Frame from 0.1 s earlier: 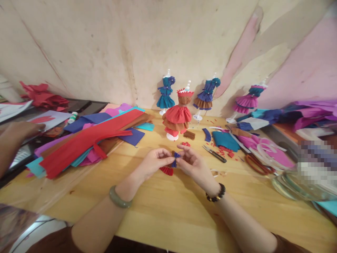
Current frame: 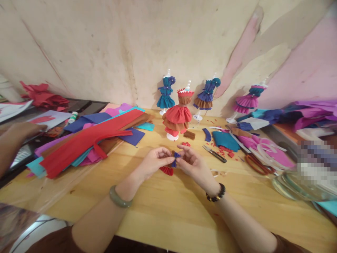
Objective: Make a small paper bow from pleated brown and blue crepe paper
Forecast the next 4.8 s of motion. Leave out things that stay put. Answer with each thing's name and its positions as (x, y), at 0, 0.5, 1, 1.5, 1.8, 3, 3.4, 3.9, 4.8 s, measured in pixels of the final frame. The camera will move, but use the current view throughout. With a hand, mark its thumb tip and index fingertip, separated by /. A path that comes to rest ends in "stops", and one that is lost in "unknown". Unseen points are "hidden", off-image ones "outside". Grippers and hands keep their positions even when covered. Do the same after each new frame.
pleated brown and blue crepe paper: (175, 158) (176, 158) (174, 155) (170, 151) (169, 150) (160, 142) (162, 142) (164, 143) (165, 143)
black thread snips: (216, 155) (216, 155) (216, 155) (216, 155) (210, 153) (159, 172) (157, 166) (163, 163) (170, 160)
left hand: (177, 160)/(171, 157) (176, 161)/(170, 157) (174, 157)/(167, 155) (170, 151)/(165, 150) (169, 151)/(164, 150) (161, 142)/(155, 143) (161, 144)/(157, 144) (163, 144)/(158, 145) (164, 145)/(158, 145)
right hand: (176, 158)/(176, 147) (177, 158)/(178, 146) (180, 154)/(180, 144) (217, 153)/(214, 154) (219, 157)/(215, 157) (166, 159)/(166, 168) (165, 156)/(164, 162) (166, 155)/(163, 158) (169, 154)/(165, 160)

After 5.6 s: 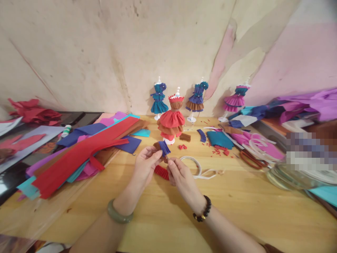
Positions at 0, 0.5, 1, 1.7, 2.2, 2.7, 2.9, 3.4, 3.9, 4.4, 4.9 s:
black thread snips: (169, 166) (169, 166) (171, 168) (171, 168) (172, 168) (173, 168) (173, 168) (173, 169) (173, 168) (175, 168) (176, 167)
right hand: (167, 159)/(166, 166) (167, 159)/(165, 167) (170, 159)/(171, 169) (170, 159)/(169, 167) (170, 158)/(170, 169) (171, 158)/(172, 168) (171, 158)/(172, 169) (171, 158)/(172, 170) (172, 159)/(168, 169) (176, 157)/(169, 167) (175, 155)/(173, 168)

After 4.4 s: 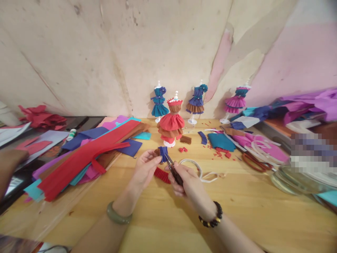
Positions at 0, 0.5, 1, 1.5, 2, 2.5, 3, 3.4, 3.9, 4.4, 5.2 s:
black thread snips: (174, 171) (175, 170) (176, 169) (175, 169) (172, 173) (173, 171) (174, 171) (175, 171) (175, 169) (178, 169) (217, 156)
right hand: (174, 161)/(169, 171) (174, 159)/(172, 171) (175, 158)/(173, 172) (175, 157)/(174, 173) (172, 158)/(169, 173) (171, 160)/(165, 176) (172, 160)/(166, 174) (173, 158)/(167, 172) (172, 158)/(170, 173) (174, 158)/(172, 173) (217, 158)/(216, 160)

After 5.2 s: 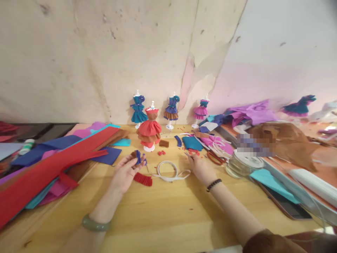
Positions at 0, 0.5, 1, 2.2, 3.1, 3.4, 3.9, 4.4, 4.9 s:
pleated brown and blue crepe paper: (137, 157) (145, 163) (152, 170) (151, 170) (152, 173) (153, 173) (155, 175) (152, 173) (152, 172)
black thread snips: (190, 157) (197, 168) stops
left hand: (139, 159)/(136, 155) (145, 166)/(144, 161) (152, 172)/(152, 168) (151, 169)/(150, 165) (152, 173)/(153, 168) (153, 174)/(155, 171) (156, 179)/(157, 174) (156, 178)/(153, 167) (155, 177)/(153, 165)
right hand: (191, 158)/(190, 160) (155, 165)/(152, 165) (154, 168)/(155, 165) (157, 170)/(158, 170) (157, 170)/(156, 171) (157, 174)/(152, 162) (157, 176)/(154, 177) (158, 174)/(155, 173) (157, 174)/(155, 174)

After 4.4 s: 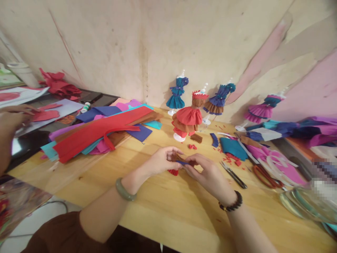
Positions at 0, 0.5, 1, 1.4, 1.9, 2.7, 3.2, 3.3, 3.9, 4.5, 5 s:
pleated brown and blue crepe paper: (181, 162) (181, 160) (181, 161) (182, 160) (183, 163) (183, 162) (181, 161) (181, 161) (180, 160) (180, 158) (195, 186)
left hand: (185, 168)/(183, 156) (184, 167)/(182, 154) (183, 166)/(183, 149) (183, 168)/(186, 152) (178, 163)/(181, 165) (185, 160)/(181, 157) (180, 150)/(180, 152) (179, 150)/(179, 147) (177, 160)/(183, 160) (174, 155)/(178, 156) (190, 184)/(196, 187)
right hand: (187, 165)/(184, 163) (186, 164)/(184, 163) (185, 164)/(183, 163) (187, 164)/(185, 164) (184, 167)/(182, 165) (183, 166)/(180, 165) (184, 165)/(181, 164) (184, 164)/(182, 164) (182, 164)/(181, 164) (200, 159)/(198, 155) (239, 179)/(235, 177)

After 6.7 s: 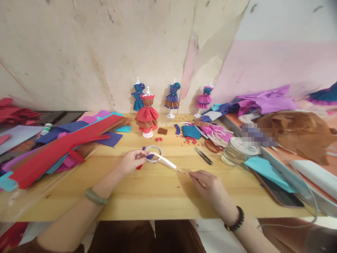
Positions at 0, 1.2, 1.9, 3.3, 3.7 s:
pleated brown and blue crepe paper: (149, 156) (165, 198) (162, 198) (154, 186) (141, 179)
left hand: (149, 160)/(149, 158) (163, 201)/(163, 201) (162, 200)/(160, 202) (152, 193)/(152, 191) (139, 185)/(140, 184)
right hand: (193, 176)/(187, 177) (171, 201)/(170, 205) (168, 179)/(171, 190) (183, 163)/(186, 171) (175, 159)/(173, 160)

